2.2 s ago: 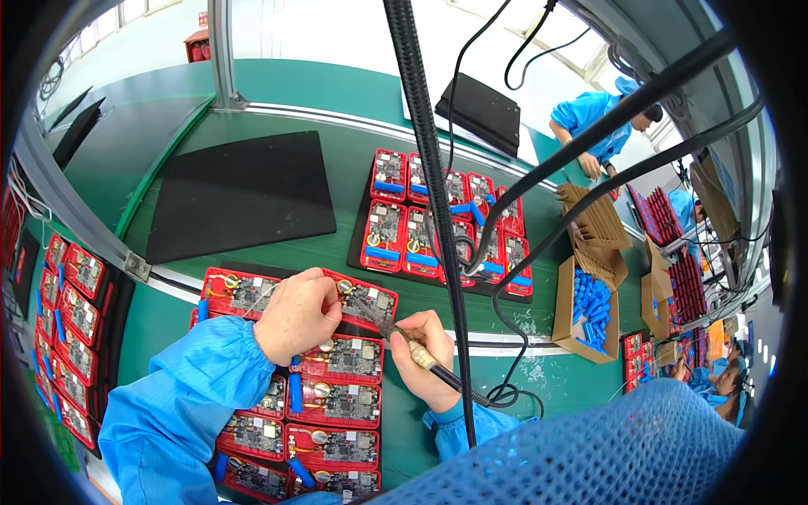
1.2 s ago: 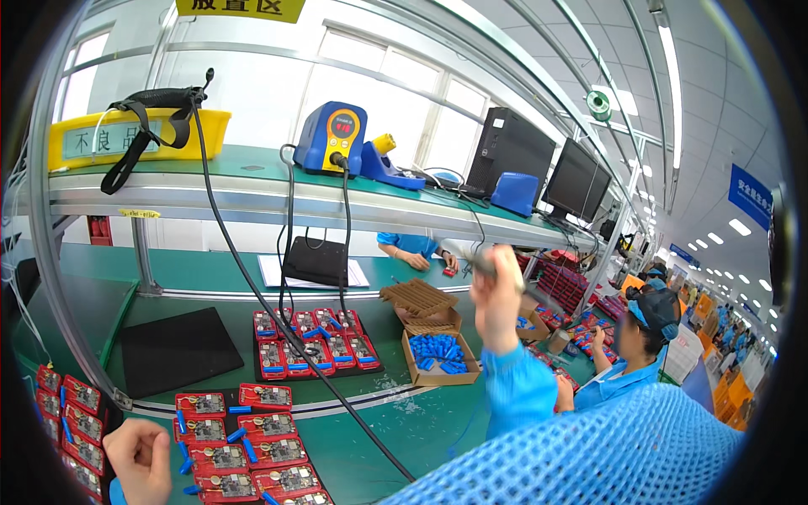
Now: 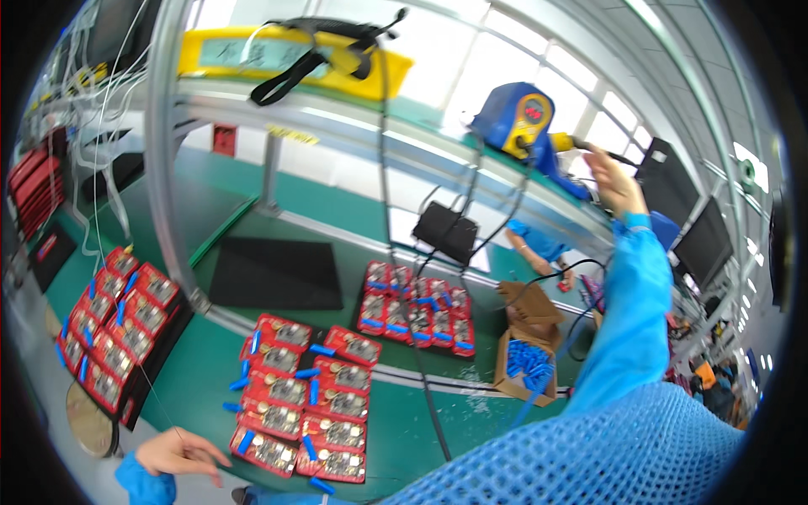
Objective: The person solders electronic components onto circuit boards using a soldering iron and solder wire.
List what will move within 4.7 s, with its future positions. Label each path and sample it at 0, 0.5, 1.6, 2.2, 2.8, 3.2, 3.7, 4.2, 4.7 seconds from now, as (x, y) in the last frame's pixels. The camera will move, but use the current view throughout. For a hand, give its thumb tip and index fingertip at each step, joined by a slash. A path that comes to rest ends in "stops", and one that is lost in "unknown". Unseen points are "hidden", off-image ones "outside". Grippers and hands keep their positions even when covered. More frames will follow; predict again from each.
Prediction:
thin solder wire: (154, 391) (246, 309) (246, 309) (246, 309) hidden hidden hidden hidden hidden
black tray of red-cased circuit boards: (303, 399) (303, 399) (281, 399) (202, 391) (108, 336) (112, 333) (111, 323) stops
left hand: (210, 473)/(222, 467) (284, 489)/(277, 472) (241, 452)/(232, 431) (151, 445)/(142, 416) (68, 374)/(66, 355) (70, 370)/(74, 364) (84, 443)/(76, 429) (271, 459)/(275, 453) (299, 455)/(306, 451)
right hand: (595, 148)/(586, 147) (425, 375)/(422, 364) (360, 346)/(358, 349) (310, 324)/(311, 330) (171, 279)/(173, 283) (173, 279)/(177, 292) (310, 335)/(318, 331) (473, 344)/(476, 346) (453, 366)/(452, 369)

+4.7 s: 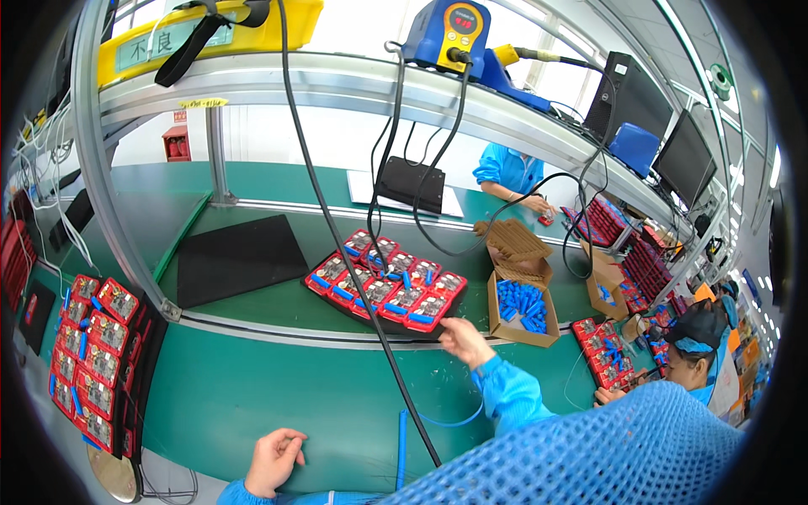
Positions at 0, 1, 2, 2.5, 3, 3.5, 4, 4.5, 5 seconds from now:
soldering iron: (545, 56) (545, 56) (538, 64) (635, 120) (459, 398) (369, 349) (372, 343) (361, 346) (353, 346)
thin solder wire: hidden hidden hidden (221, 422) (264, 362) (242, 374) (250, 363) (244, 364) (238, 365)
black tray of red-cased circuit boards: (385, 284) (331, 393) (342, 394) stops
left hand: (300, 447)/(307, 441) (262, 457)/(252, 428) (282, 463)/(277, 440) (229, 437)/(233, 438) (254, 364)/(251, 361) (292, 364)/(288, 356) (299, 360)/(295, 356) (290, 358)/(287, 346) (285, 361)/(281, 356)
right hand: (441, 319)/(441, 322) outside (537, 44)/(530, 61) (649, 115)/(625, 107) (452, 416)/(459, 395) (352, 349)/(359, 346) (356, 344)/(361, 341) (342, 352)/(348, 347) (336, 351)/(344, 348)

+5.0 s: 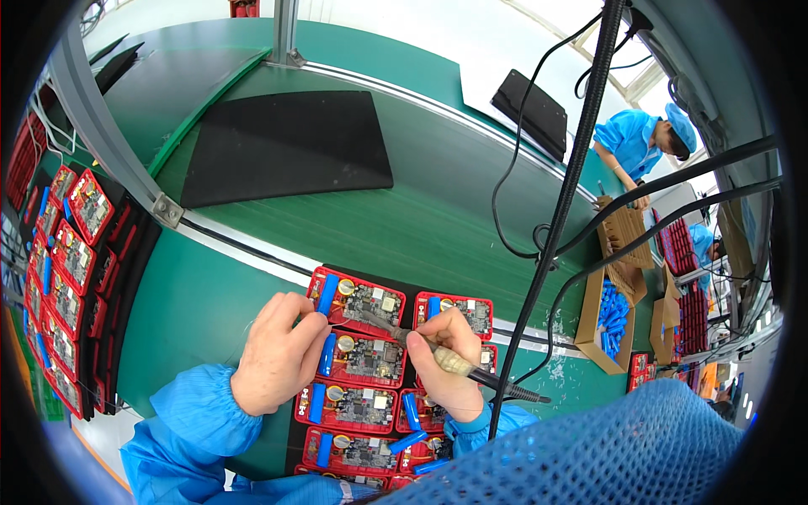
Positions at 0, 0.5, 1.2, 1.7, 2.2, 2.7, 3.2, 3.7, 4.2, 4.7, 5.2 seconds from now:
soldering iron: (449, 360) (429, 359) (425, 358) (425, 359) (458, 376) (455, 413) (445, 405) (440, 404) (471, 432) (446, 445) (440, 449)
thin solder wire: (250, 323) (332, 314) (336, 310) (336, 309) (325, 325) (334, 376) (339, 363) (340, 363) (331, 405) (323, 408) (243, 433)
left hand: (326, 331)/(321, 325) (320, 320)/(318, 318) (323, 316)/(320, 314) (323, 314)/(319, 312) (310, 329)/(305, 328) (322, 387)/(318, 385) (328, 373)/(323, 373) (328, 378)/(327, 373) (314, 412)/(311, 407) (311, 418)/(309, 414) (321, 428)/(318, 427)
right hand: (408, 335)/(423, 335) (388, 335)/(405, 333) (387, 335)/(404, 332) (386, 335)/(402, 333) (412, 351)/(429, 349) (414, 390)/(426, 388) (405, 383)/(417, 384) (399, 382)/(414, 385) (430, 415)/(440, 411) (404, 429)/(415, 425) (399, 432)/(411, 430)

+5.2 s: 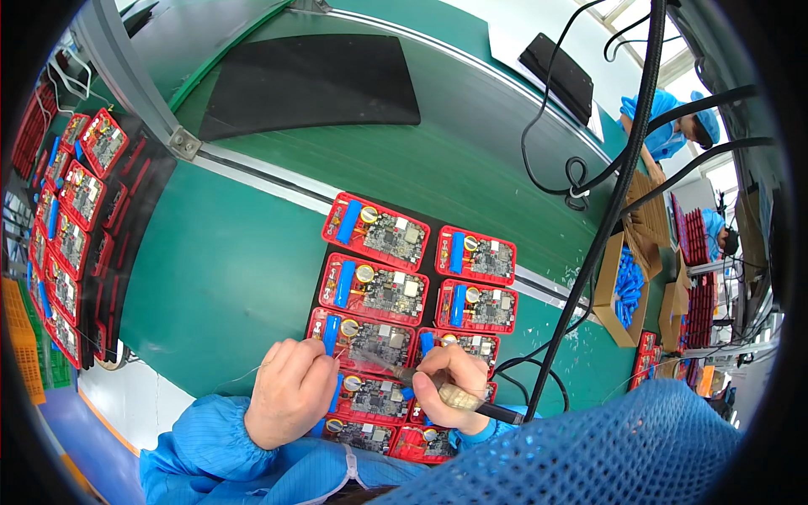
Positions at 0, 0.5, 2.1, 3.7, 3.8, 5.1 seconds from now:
soldering iron: (456, 396) (445, 393) (448, 439) (433, 470) (433, 470) (443, 468)
thin solder wire: (247, 372) (246, 373) (252, 412) (329, 439) stops
left hand: (330, 368)/(328, 366) (331, 368)/(329, 366) (332, 420)/(333, 416) (323, 453)/(320, 451) (324, 454)/(320, 451) (316, 450)/(316, 443)
right hand: (413, 376)/(426, 374) (403, 373)/(419, 371) (407, 422)/(421, 421) (391, 455)/(405, 453) (391, 455)/(404, 453) (401, 461)/(411, 452)

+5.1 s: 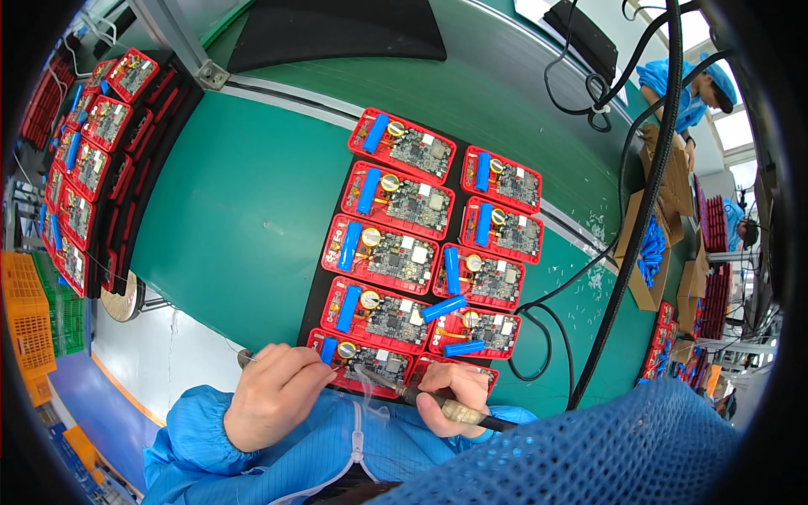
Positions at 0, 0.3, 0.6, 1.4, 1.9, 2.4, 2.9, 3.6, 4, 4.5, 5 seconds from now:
soldering iron: (460, 412) (449, 410) (456, 412) (589, 277) (567, 250) (554, 246) (552, 245) (569, 301) (561, 296) stops
thin solder wire: (338, 369) (337, 367) (338, 329) (351, 174) (355, 173) (367, 166) (368, 166) (482, 239) (371, 184) (378, 194) (379, 189)
left hand: (323, 382)/(324, 371) (325, 389)/(329, 374) (325, 388)/(323, 371) (457, 210)/(459, 199) (470, 195)/(472, 186) (469, 193)/(473, 188) (469, 191)/(475, 186) (468, 247)/(474, 238) (467, 249)/(474, 240) (469, 245)/(474, 240) (475, 238)/(479, 235)
right hand: (415, 400)/(427, 390) (403, 392)/(418, 390) (410, 396)/(424, 391) (562, 245)/(572, 249) (544, 214)/(550, 227) (531, 212)/(540, 224) (529, 211)/(540, 222) (545, 267)/(552, 277) (536, 264)/(544, 274) unknown

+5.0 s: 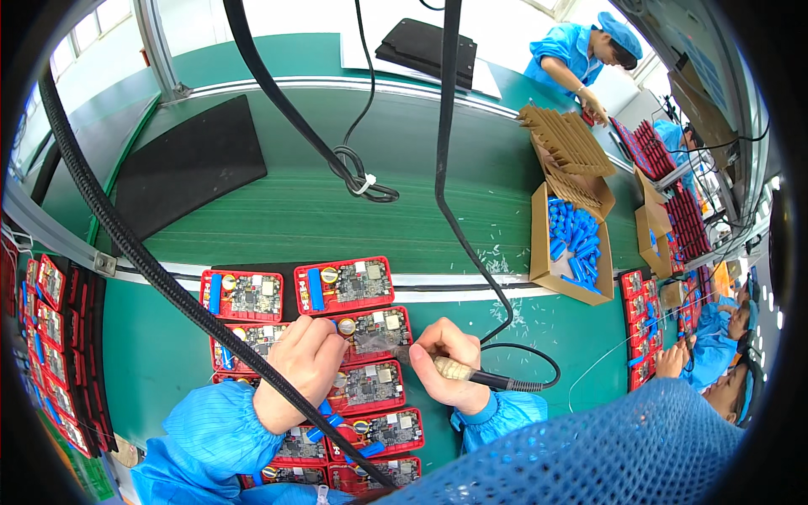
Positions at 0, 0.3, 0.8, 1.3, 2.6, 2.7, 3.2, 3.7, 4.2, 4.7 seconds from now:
soldering iron: (451, 369) (464, 375) (486, 384) (473, 413) (446, 417) (446, 417) (451, 419) (496, 428) (486, 450) (472, 457)
thin solder wire: (230, 346) (230, 344) (322, 370) (224, 425) (244, 416) (245, 416) (232, 416) (241, 456) (224, 469) (239, 467)
blue cylindrical battery: (366, 451) (366, 451) (366, 451) (366, 451) (366, 451) (366, 451) (366, 451) (369, 445) (352, 440) (352, 435)
left hand: (339, 349)/(336, 349) (340, 348)/(337, 349) (311, 376)/(306, 372) (333, 427)/(333, 424) (334, 415)/(334, 414) (334, 416)/(334, 414) (333, 419)/(331, 412) (366, 464)/(359, 448) (337, 459)/(330, 449) (348, 467)/(349, 458)

